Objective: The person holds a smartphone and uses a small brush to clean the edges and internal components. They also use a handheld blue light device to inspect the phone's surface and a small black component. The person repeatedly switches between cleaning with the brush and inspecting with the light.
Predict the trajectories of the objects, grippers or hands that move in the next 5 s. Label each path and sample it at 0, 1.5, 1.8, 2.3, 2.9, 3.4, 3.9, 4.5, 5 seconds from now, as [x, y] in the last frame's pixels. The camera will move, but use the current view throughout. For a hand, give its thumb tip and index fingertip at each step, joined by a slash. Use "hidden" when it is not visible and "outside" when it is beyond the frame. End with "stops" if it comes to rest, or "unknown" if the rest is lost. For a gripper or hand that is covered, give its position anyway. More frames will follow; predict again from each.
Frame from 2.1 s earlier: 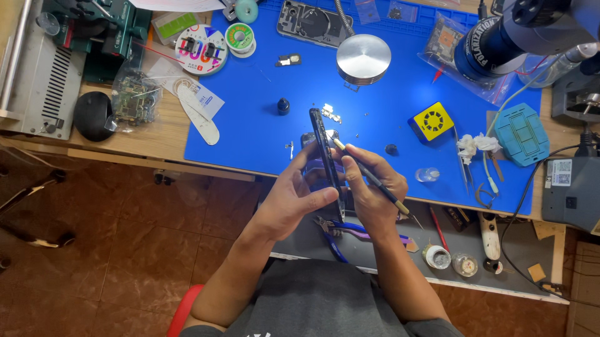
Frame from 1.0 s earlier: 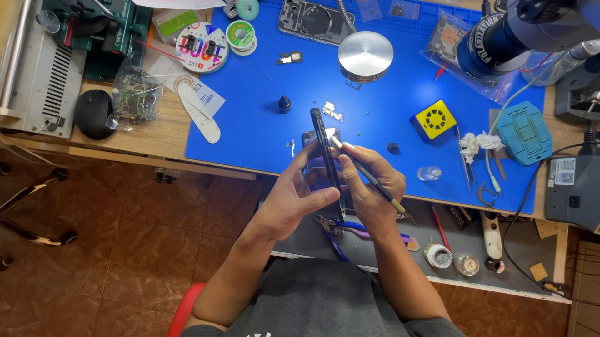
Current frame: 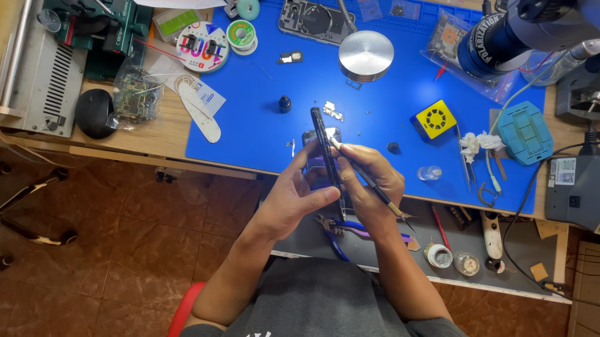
black smartphone body: [328, 161] [327, 162] [322, 160] [291, 157] [324, 171] [355, 179] stops
thin black and brass pen-like tool: [368, 179] [367, 181] [388, 181] [378, 176] [356, 242] stops
yellow and blue cube UV lamp: [434, 121] [434, 121] [434, 121] [434, 121] [437, 118] [370, 151] stops
left hand: [338, 196]/[324, 139] [337, 197]/[323, 140] [332, 194]/[325, 143] [294, 183]/[298, 146] [329, 202]/[328, 156] [361, 216]/[354, 155] [361, 220]/[353, 155] stops
right hand: [339, 158]/[342, 148] [337, 160]/[341, 151] [373, 162]/[371, 158] [365, 183]/[391, 202] [417, 128]/[446, 96] [376, 146]/[362, 127] [372, 146]/[359, 126] [375, 149]/[362, 122] [377, 152]/[363, 123]

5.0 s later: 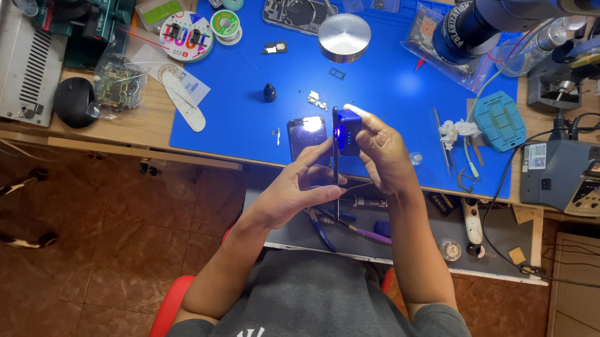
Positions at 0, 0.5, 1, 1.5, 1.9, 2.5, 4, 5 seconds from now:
left hand: [340, 197]/[335, 136] [338, 199]/[333, 136] [339, 203]/[332, 137] [339, 208]/[329, 138] [335, 210]/[331, 140] [335, 213]/[333, 142] [341, 214]/[331, 141] [342, 210]/[333, 138]
right hand: [357, 132]/[345, 108] [356, 133]/[343, 108] [354, 136]/[346, 107] [352, 141]/[345, 107] [355, 143]/[349, 105] [353, 145]/[351, 105] [355, 144]/[352, 106] [357, 151]/[349, 114]

